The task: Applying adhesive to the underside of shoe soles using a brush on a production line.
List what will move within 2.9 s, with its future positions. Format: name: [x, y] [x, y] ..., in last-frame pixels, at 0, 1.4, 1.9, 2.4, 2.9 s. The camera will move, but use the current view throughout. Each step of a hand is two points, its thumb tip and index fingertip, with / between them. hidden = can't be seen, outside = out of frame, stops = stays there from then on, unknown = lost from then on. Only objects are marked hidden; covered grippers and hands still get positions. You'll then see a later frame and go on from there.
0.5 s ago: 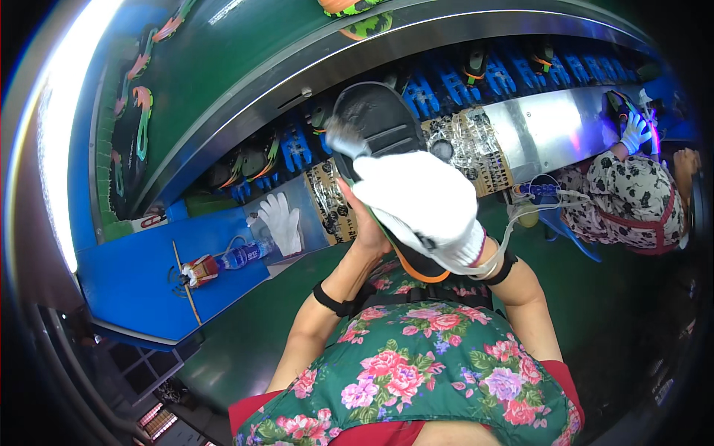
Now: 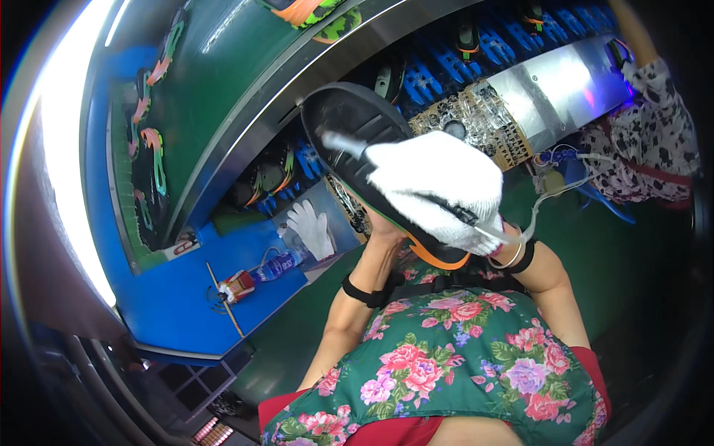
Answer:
black shoe sole with orange and green edge: [382, 169] [378, 138] [369, 135] [371, 128] [361, 119]
glue brush with feed tube: [396, 173] [426, 182] [438, 192] [434, 211] [455, 191]
left hand: [341, 177]/[406, 150] [362, 151]/[419, 148] [344, 143]/[408, 132] [342, 141]/[412, 125] [294, 144]/[401, 110]
right hand: [399, 216]/[379, 192] [423, 212]/[407, 202] [433, 209]/[428, 192] [435, 222]/[431, 215] [451, 209]/[451, 199]

